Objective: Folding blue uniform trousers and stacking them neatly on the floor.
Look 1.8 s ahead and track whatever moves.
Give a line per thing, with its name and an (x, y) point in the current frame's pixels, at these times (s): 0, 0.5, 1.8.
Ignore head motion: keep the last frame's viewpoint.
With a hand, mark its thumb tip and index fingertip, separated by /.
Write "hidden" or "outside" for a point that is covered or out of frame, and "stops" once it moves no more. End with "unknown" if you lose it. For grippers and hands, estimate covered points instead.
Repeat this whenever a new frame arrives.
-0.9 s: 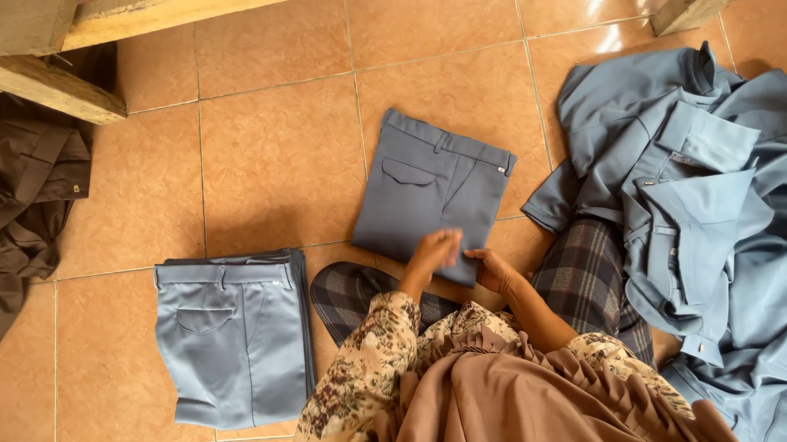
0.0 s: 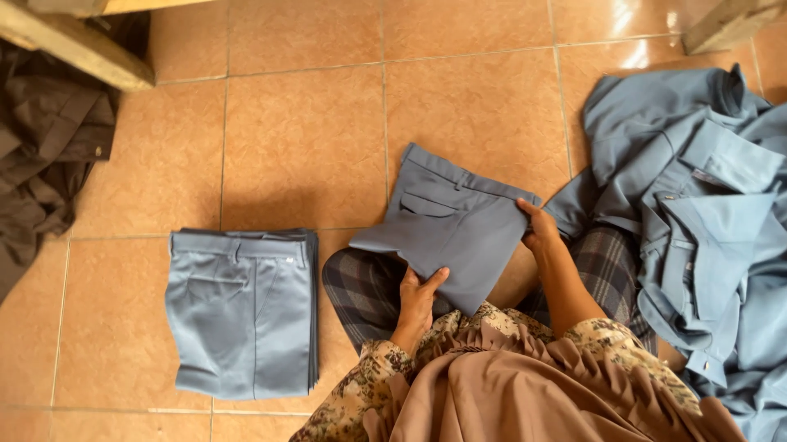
folded blue trousers: (453, 228) (385, 212) (221, 323)
left hand: (451, 266)/(425, 251) (337, 271)/(324, 255) (236, 349)/(196, 356)
right hand: (520, 197)/(525, 204) (439, 135)/(440, 127) (279, 280)/(264, 256)

